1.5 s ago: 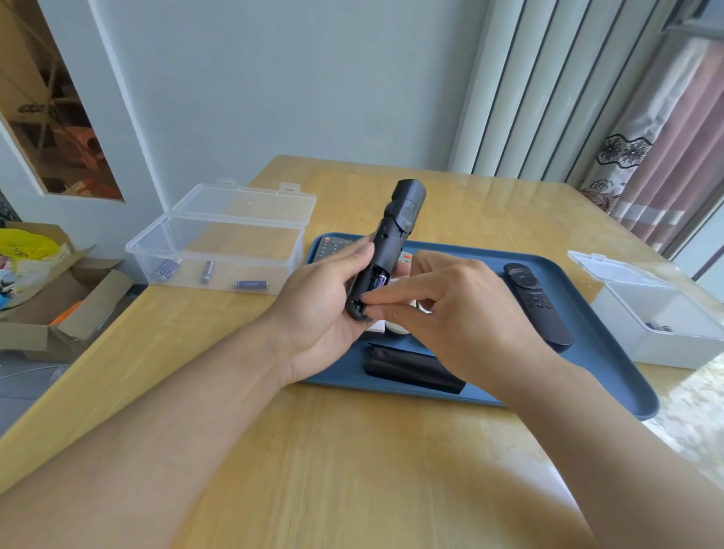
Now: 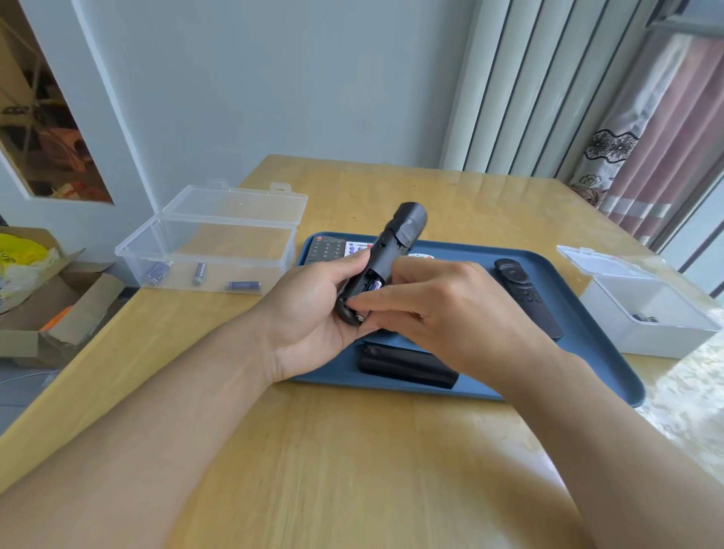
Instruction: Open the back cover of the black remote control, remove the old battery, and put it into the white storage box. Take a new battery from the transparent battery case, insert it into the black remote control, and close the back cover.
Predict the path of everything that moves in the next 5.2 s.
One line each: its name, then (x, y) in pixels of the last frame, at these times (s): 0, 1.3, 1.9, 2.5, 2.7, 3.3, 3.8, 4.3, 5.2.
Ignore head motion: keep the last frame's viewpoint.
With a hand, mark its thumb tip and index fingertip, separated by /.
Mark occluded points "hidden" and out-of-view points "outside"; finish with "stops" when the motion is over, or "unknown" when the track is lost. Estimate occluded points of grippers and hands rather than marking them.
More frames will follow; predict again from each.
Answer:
black remote control: (385, 258) (411, 268) (409, 268) (397, 263) (393, 258) (398, 312) (390, 320) (378, 337) (378, 337)
purple battery: (372, 288) (621, 272) hidden hidden hidden hidden hidden hidden hidden
purple battery: (243, 285) (243, 285) (243, 285) (243, 285) (243, 285) (243, 285) (243, 285) (243, 285) (211, 282)
left hand: (364, 256)/(400, 261) (389, 264)/(423, 257) (389, 264)/(421, 257) (387, 260)/(417, 251) (386, 257)/(414, 251) (334, 228)/(342, 234) (325, 227)/(324, 209) (131, 185)/(149, 192) (100, 226)/(138, 215)
right hand: (369, 310)/(351, 298) (628, 289)/(616, 278) (629, 315)/(624, 303) (623, 296)/(643, 298) (561, 231)/(578, 239) (395, 289)/(400, 267) (388, 264)/(409, 242) (266, 255)/(247, 263) (215, 287)/(215, 271)

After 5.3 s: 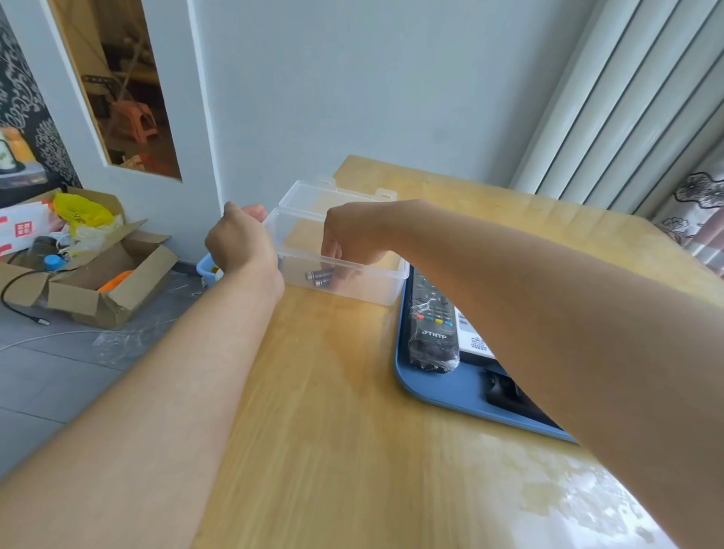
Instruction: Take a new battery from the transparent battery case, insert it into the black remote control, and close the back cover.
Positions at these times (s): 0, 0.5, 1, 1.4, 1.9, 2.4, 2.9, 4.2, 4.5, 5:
black remote control: (531, 374) (531, 374) (531, 374) (531, 374) (531, 374) (531, 374) (557, 335) (584, 276) (580, 277) (576, 277)
purple battery: (322, 280) (340, 282) (344, 284) (327, 283) (321, 280) (566, 223) (610, 282) (562, 305) (561, 314) (561, 331)
purple battery: (317, 274) (317, 274) (317, 274) (322, 276) (319, 275) (578, 258) (688, 327) hidden (684, 306) (704, 302)
left hand: (233, 212)/(268, 206) (236, 212)/(270, 207) (239, 213)/(272, 206) (240, 213)/(274, 205) (243, 213)/(275, 208) (442, 216)/(424, 220) (572, 355)/(541, 274) (562, 253)/(608, 292) (571, 263)/(610, 280) (570, 294)/(599, 291)
right hand: (329, 286)/(328, 270) (353, 264)/(328, 258) (369, 249)/(339, 264) (345, 283)/(321, 264) (326, 285)/(330, 277) (554, 239)/(546, 229) (605, 291)/(609, 284) (565, 306)/(578, 293) (557, 310)/(590, 279) (578, 319)/(612, 273)

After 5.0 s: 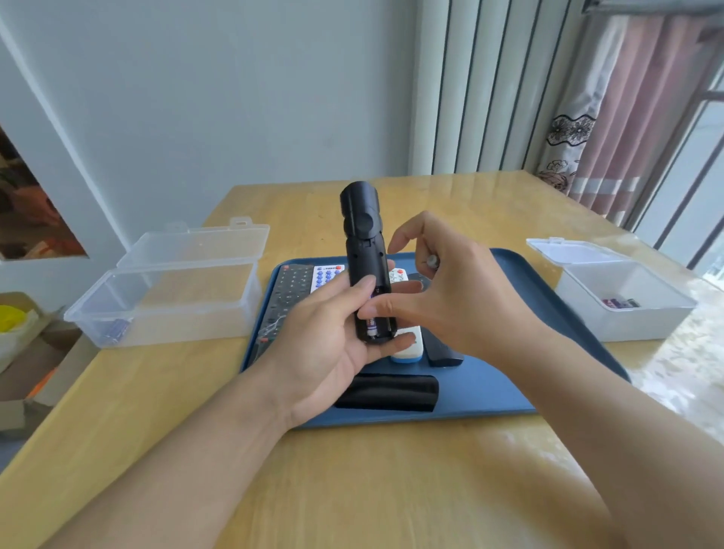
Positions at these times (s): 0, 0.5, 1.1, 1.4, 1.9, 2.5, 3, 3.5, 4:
black remote control: (368, 261) (344, 261) (319, 241) (317, 244) (320, 244) (314, 240) (313, 241) (308, 241) (324, 237)
purple battery: (370, 317) (360, 301) (344, 288) (345, 289) (350, 287) (342, 286) (339, 284) (335, 283) (345, 286)
purple battery: (432, 261) (409, 269) (385, 278) (379, 272) (372, 275) (359, 283) (349, 279) (344, 278) (355, 281)
left hand: (375, 277)/(405, 266) (356, 269)/(373, 260) (347, 270)/(347, 243) (348, 270)/(347, 246) (349, 267)/(350, 247) (345, 267)/(344, 243) (342, 269)/(343, 248) (341, 269)/(341, 249) (350, 275)/(355, 250)
right hand: (359, 305)/(396, 249) (400, 286)/(396, 275) (372, 285)/(370, 277) (373, 279)/(374, 265) (372, 284)/(370, 268) (363, 300)/(356, 273) (355, 299)/(360, 283) (358, 297)/(351, 279) (360, 306)/(386, 292)

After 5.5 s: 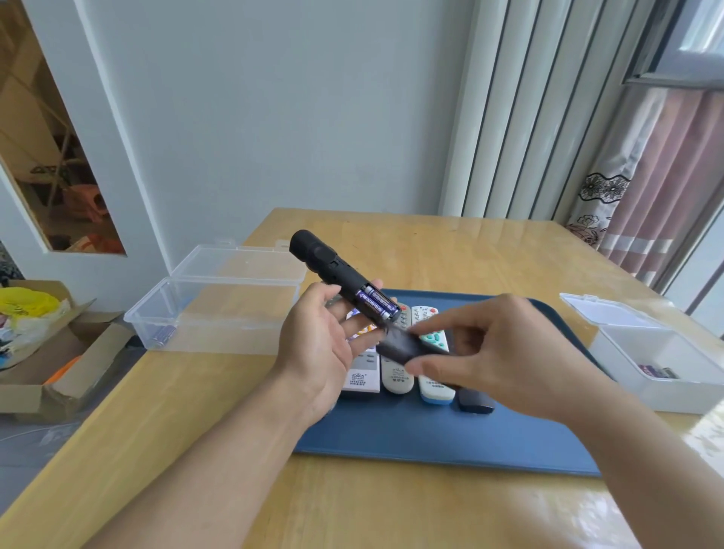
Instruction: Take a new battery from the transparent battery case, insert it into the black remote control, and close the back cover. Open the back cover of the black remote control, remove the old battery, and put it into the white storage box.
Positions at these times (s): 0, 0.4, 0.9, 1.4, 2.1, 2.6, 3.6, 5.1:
black remote control: (344, 277) (373, 287) (373, 287) (360, 286) (357, 287) (492, 305) (490, 359) (508, 395)
black remote back cover: (416, 352) (414, 327) (402, 315) (385, 302) (383, 299) hidden hidden hidden
black remote control: (547, 358) (547, 358) (547, 358) (547, 358) (547, 358) (547, 358) (547, 358) (420, 299)
left hand: (340, 288)/(368, 281) (398, 306)/(404, 291) (381, 287)/(402, 294) (379, 295)/(336, 248) (361, 289)/(315, 245) (417, 318)/(405, 280) (437, 382)/(435, 333) (411, 306)/(419, 294)
right hand: (409, 369)/(414, 345) (393, 336)/(409, 313) (387, 340)/(401, 300) (417, 308)/(408, 324) (418, 307)/(403, 306) (497, 322)/(507, 311) (514, 355)/(497, 343) (445, 290)/(436, 309)

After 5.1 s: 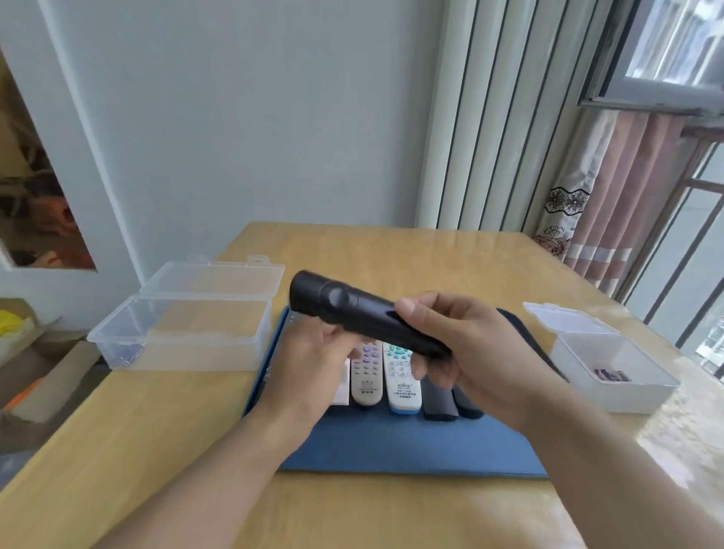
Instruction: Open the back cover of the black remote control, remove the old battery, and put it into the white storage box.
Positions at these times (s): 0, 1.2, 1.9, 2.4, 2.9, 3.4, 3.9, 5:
black remote control: (369, 315) (359, 300) (395, 329) (362, 318) (332, 318) (331, 318) (397, 331) (392, 318)
black remote back cover: (398, 327) (386, 299) (407, 313) (391, 327) (355, 348) (354, 346) (412, 310) (407, 294)
left hand: (372, 319)/(381, 307) (358, 313)/(351, 299) (387, 339)/(399, 326) (365, 312)/(337, 285) (337, 301)/(342, 292) (347, 306)/(337, 279) (392, 343)/(407, 329) (392, 328)/(394, 357)
right hand: (400, 304)/(395, 321) (412, 290)/(403, 292) (408, 293)/(394, 308) (393, 315)/(393, 321) (358, 333)/(342, 345) (364, 334)/(351, 334) (416, 289)/(393, 292) (398, 291)/(385, 315)

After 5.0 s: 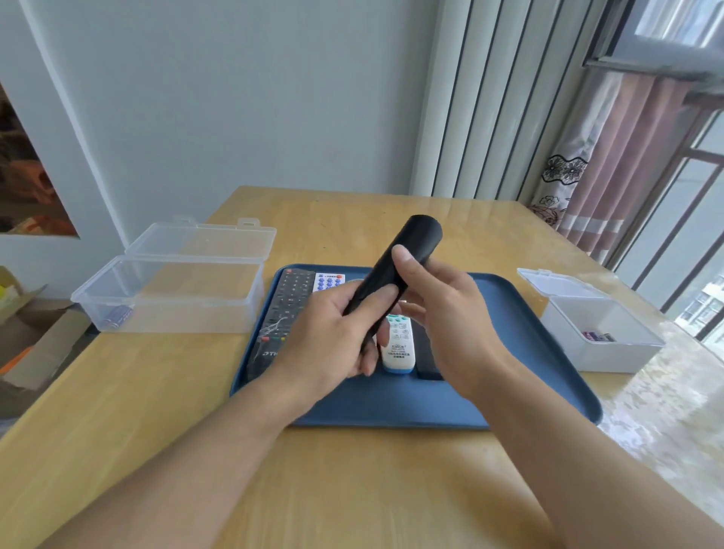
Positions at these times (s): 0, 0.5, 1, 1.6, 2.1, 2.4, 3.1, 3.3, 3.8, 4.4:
black remote control: (390, 277) (362, 278) (348, 270) (333, 299) (337, 279) (332, 257) (341, 253) (343, 249) (346, 253) (352, 251)
black remote back cover: (407, 251) (388, 300) (374, 295) (490, 329) (493, 341) (496, 354) stops
left hand: (390, 289)/(391, 318) (360, 277)/(356, 266) (337, 265)/(341, 264) (324, 258)/(346, 272) (331, 243)/(340, 254) (338, 256)/(365, 265) (332, 256)/(370, 255) (340, 255)/(375, 247) (346, 256)/(379, 247) (359, 258)/(387, 258)
right hand: (397, 249)/(383, 276) (383, 279)/(402, 287) (360, 312)/(374, 289) (486, 328)/(500, 323) (345, 324)/(386, 322) (351, 314)/(375, 311) (361, 300)/(370, 304) (364, 286)/(376, 296) (368, 283)/(374, 292) (373, 284)/(376, 287)

